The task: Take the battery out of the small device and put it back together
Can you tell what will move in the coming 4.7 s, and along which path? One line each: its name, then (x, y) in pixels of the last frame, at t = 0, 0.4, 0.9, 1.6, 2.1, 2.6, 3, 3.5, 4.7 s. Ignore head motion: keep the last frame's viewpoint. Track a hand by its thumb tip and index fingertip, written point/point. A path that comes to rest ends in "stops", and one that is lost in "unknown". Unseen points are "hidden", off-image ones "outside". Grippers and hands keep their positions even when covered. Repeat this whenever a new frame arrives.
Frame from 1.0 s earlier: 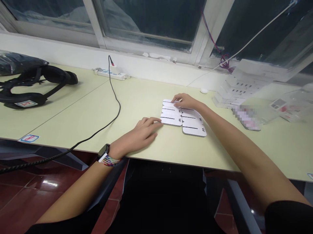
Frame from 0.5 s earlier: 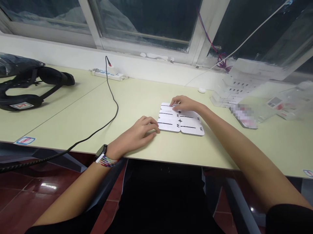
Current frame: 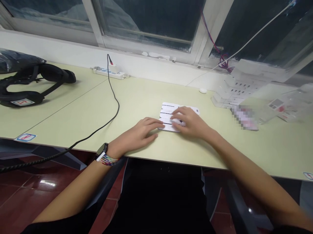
small white device body: (169, 124) (166, 141) (166, 137) (163, 141) (161, 140) (162, 139) (162, 142) (163, 145) (163, 141)
white device back cover: hidden hidden (166, 137) (164, 141) (161, 140) (160, 138) (163, 141) (163, 137) (193, 127)
left hand: (157, 134)/(166, 128) (162, 151)/(166, 139) (160, 139)/(162, 131) (160, 147)/(171, 131) (159, 148)/(171, 130) (161, 146)/(170, 128) (160, 149)/(170, 128) (161, 151)/(170, 126) (153, 147)/(164, 124)
right hand: (173, 123)/(171, 122) (179, 146)/(171, 138) (180, 145)/(171, 139) (175, 147)/(171, 145) (173, 144)/(171, 147) (176, 148)/(167, 145) (173, 150)/(169, 143) (178, 140)/(174, 140) (205, 127)/(205, 125)

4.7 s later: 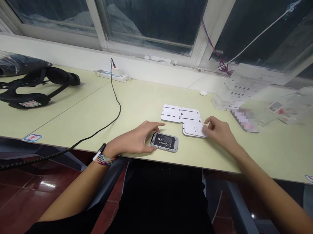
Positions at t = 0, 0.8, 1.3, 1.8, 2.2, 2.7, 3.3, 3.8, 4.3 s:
flat black battery: (165, 141) (165, 143) (166, 145) (178, 139) (186, 143) stops
right hand: (205, 129)/(206, 127) (158, 140)/(159, 144) (161, 139)/(163, 139) (182, 143)/(186, 139) (193, 150)/(195, 138) (194, 149)/(193, 138) (194, 149)/(193, 138) (194, 149)/(193, 139) (194, 146)/(194, 136)

